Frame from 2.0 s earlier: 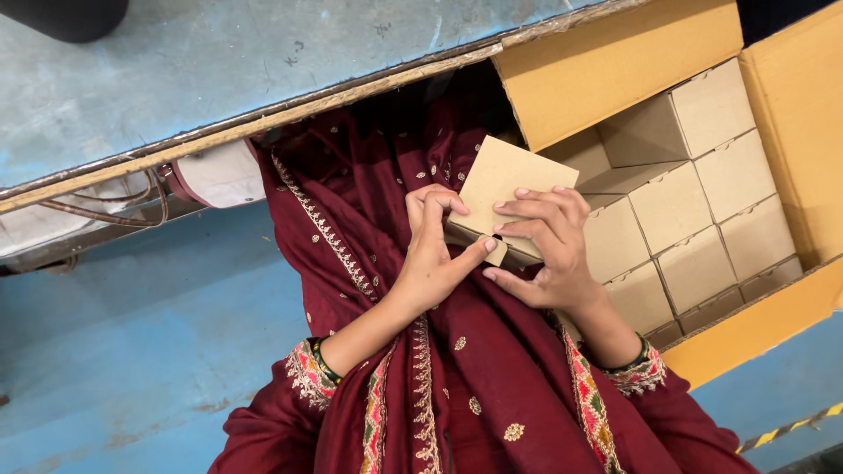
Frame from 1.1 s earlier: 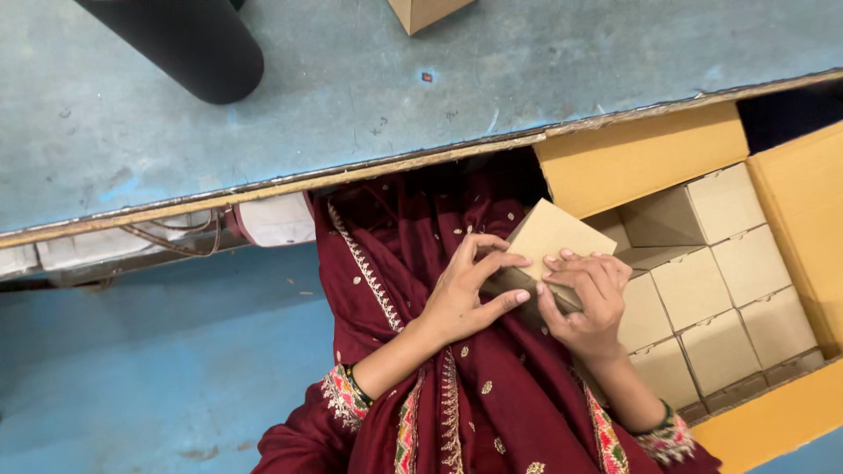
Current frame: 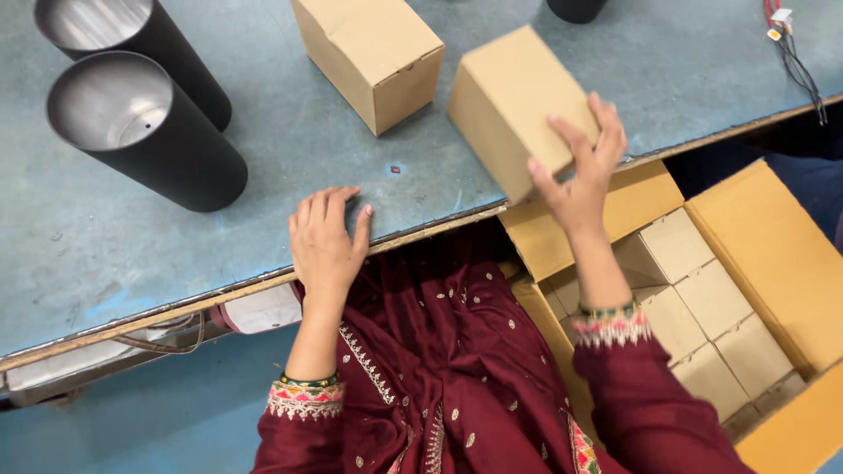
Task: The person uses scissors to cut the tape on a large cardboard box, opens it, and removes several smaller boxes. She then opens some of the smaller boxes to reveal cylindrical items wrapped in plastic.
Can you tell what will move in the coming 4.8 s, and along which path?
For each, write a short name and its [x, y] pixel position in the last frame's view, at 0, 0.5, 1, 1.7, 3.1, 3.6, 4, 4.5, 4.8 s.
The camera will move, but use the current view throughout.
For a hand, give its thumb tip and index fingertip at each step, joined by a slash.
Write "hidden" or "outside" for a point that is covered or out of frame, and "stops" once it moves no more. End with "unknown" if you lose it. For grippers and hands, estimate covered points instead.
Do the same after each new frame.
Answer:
small brown cardboard box: [520, 112] [447, 4] [458, 81] stops
small brown cardboard box: [669, 248] [669, 248] [669, 248] [669, 248] [572, 301] [557, 310] [549, 317] [565, 315] [567, 316]
left hand: [367, 208]/[354, 191] [369, 210]/[356, 200] [343, 209]/[335, 202] [325, 214]/[319, 205] [548, 356]/[566, 309] [536, 354]/[541, 314] [530, 355]/[519, 313] [536, 339]/[516, 324] [535, 337]/[515, 315]
right hand: [528, 161]/[554, 120] [448, 28]/outside unknown

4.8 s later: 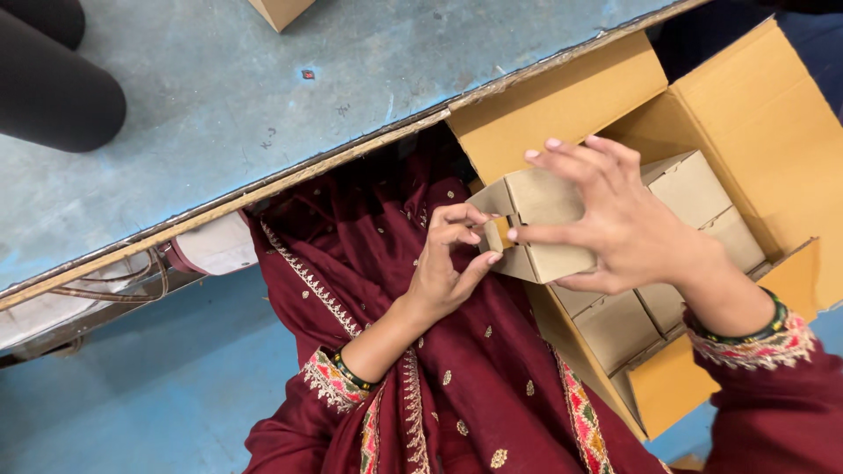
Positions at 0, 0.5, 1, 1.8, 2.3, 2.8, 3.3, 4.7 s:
small brown cardboard box: [535, 226] [551, 217] [550, 216] [545, 217] [537, 216] [547, 218] [537, 216] [550, 214]
black metal cylinder with silver interior: hidden [530, 226] [528, 225] [517, 227] [519, 227] [535, 235] [541, 216] [557, 207]
left hand: [499, 252]/[475, 232] [502, 251]/[492, 222] [496, 249]/[495, 220] [484, 250]/[490, 222] [494, 255]/[494, 217] [530, 216]/[527, 162] [499, 121]/[518, 114] [521, 230]/[524, 211]
right hand: [547, 282]/[514, 226] [646, 241]/[667, 175] [690, 187]/[652, 167] outside [575, 312]/[570, 265] [559, 271]/[555, 229] [580, 289]/[590, 299] [574, 250]/[582, 232]

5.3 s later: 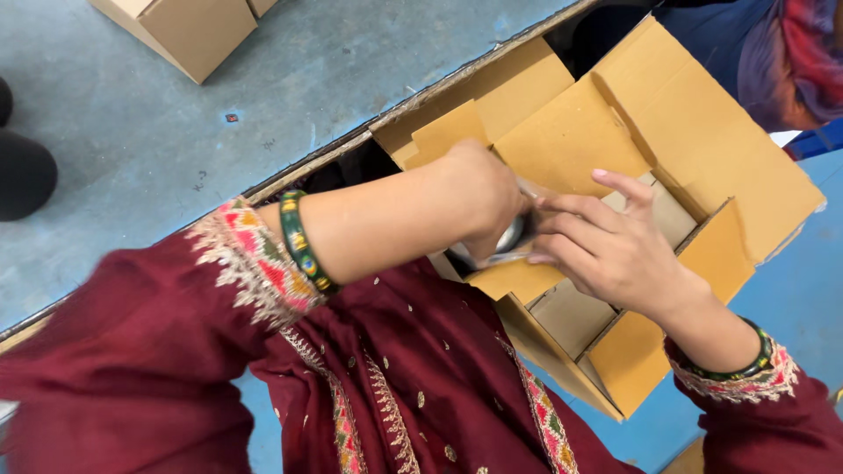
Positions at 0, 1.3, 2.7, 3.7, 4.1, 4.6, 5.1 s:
small brown cardboard box: [501, 230] [497, 223] [495, 203] [500, 232] [493, 227] [495, 226] [502, 219]
black metal cylinder with silver interior: [501, 230] [494, 189] outside [24, 171] stops
clear plastic bag: [523, 221] [539, 188] [526, 173] [508, 234] [487, 199] [490, 201] [510, 203]
left hand: [469, 262]/[507, 216] [474, 237]/[474, 233] [44, 118]/outside [491, 212]/[493, 211] [499, 253]/[538, 208] [470, 219]/[450, 143] [507, 296]/[508, 220]
right hand: [532, 248]/[548, 242] [497, 264]/[566, 113] [546, 204]/[529, 180] [601, 259]/[622, 196] [536, 233]/[583, 176] [537, 207]/[583, 164] [599, 206]/[646, 146]

